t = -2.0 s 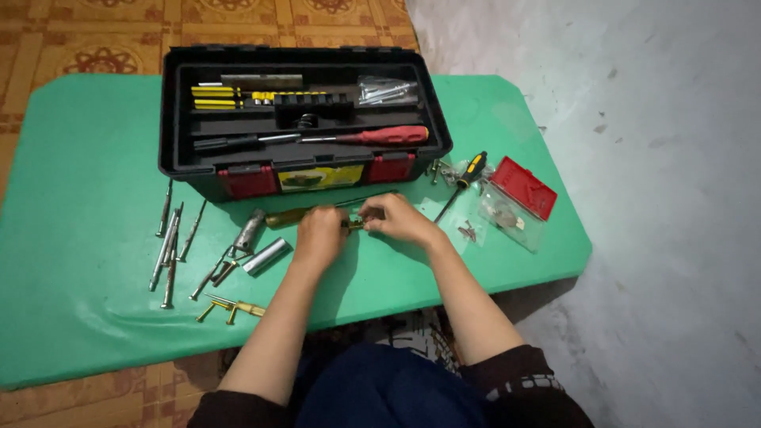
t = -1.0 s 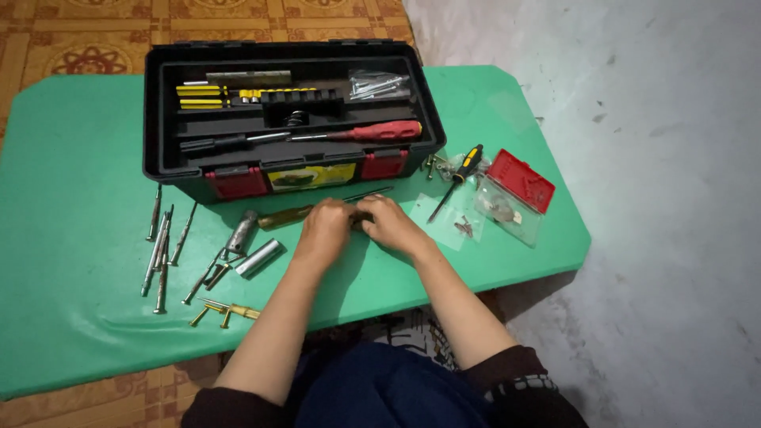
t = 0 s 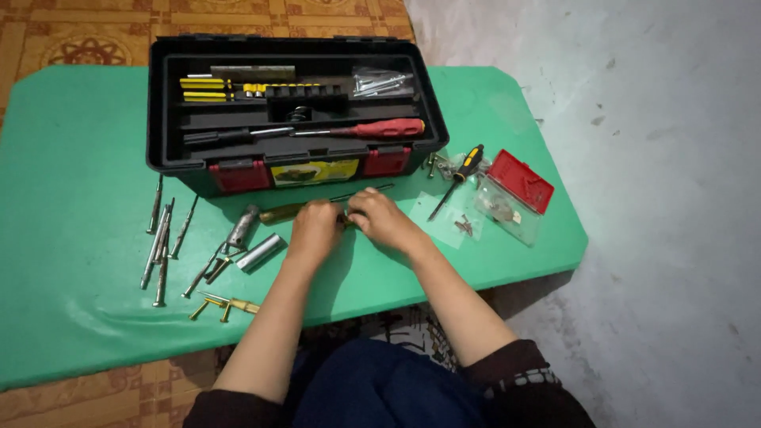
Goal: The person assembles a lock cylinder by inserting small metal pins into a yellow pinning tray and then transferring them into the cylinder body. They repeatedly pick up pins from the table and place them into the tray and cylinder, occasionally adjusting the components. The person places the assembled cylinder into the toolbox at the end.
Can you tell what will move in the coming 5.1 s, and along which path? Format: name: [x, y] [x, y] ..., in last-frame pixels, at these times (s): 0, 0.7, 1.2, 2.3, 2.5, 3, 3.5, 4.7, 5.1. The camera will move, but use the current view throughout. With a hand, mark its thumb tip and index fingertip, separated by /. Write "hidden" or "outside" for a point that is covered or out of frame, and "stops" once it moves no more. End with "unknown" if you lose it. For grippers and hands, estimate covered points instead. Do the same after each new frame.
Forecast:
left hand: [333, 228]/[339, 223] [338, 228]/[339, 224] [336, 229]/[338, 219] [331, 230]/[335, 222] [332, 232]/[337, 218] [329, 233]/[337, 220] [328, 233]/[329, 221] [331, 231]/[334, 222] [321, 228]/[321, 221]
right hand: [352, 219]/[351, 220] [366, 207]/[365, 208] [390, 223]/[392, 219] [352, 219]/[347, 221] [350, 218]/[344, 217] [350, 222]/[339, 211] [351, 225]/[333, 188] [348, 219]/[348, 221] [348, 217]/[349, 220]

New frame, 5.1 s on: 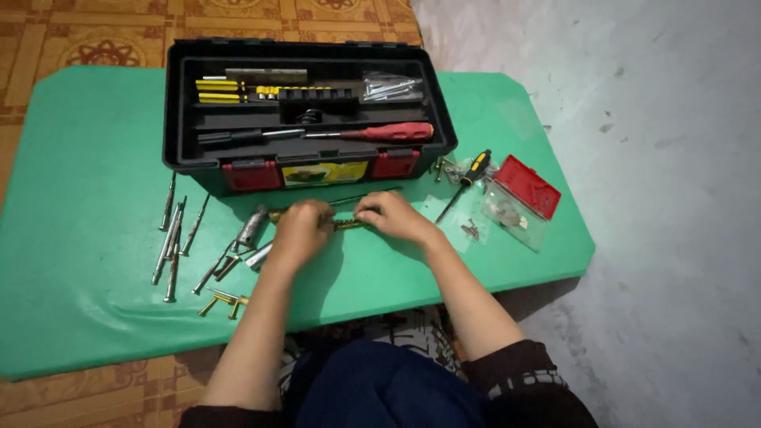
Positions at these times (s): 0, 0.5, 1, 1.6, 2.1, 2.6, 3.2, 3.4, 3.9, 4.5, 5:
yellow holder tray with metal pins: [345, 224] [342, 226] [343, 222] [341, 225] [341, 222] [344, 223] [311, 97] [300, 69] [295, 74] [295, 84] [293, 84]
left hand: [330, 229]/[330, 221] [322, 227]/[326, 224] [318, 230]/[331, 222] [322, 228]/[334, 228] [322, 231]/[332, 212] [322, 230]/[329, 229] [283, 103]/[294, 95] [283, 78]/[289, 67] [280, 83]/[287, 74] [271, 90]/[277, 84] [265, 92]/[274, 86]
right hand: [357, 218]/[358, 221] [358, 224]/[357, 222] [359, 221]/[350, 216] [359, 224]/[354, 223] [356, 228]/[354, 214] [361, 229]/[354, 220] [333, 104]/[329, 97] [320, 80]/[314, 72] [312, 85]/[306, 75] [314, 80]/[302, 79] [319, 79]/[297, 75]

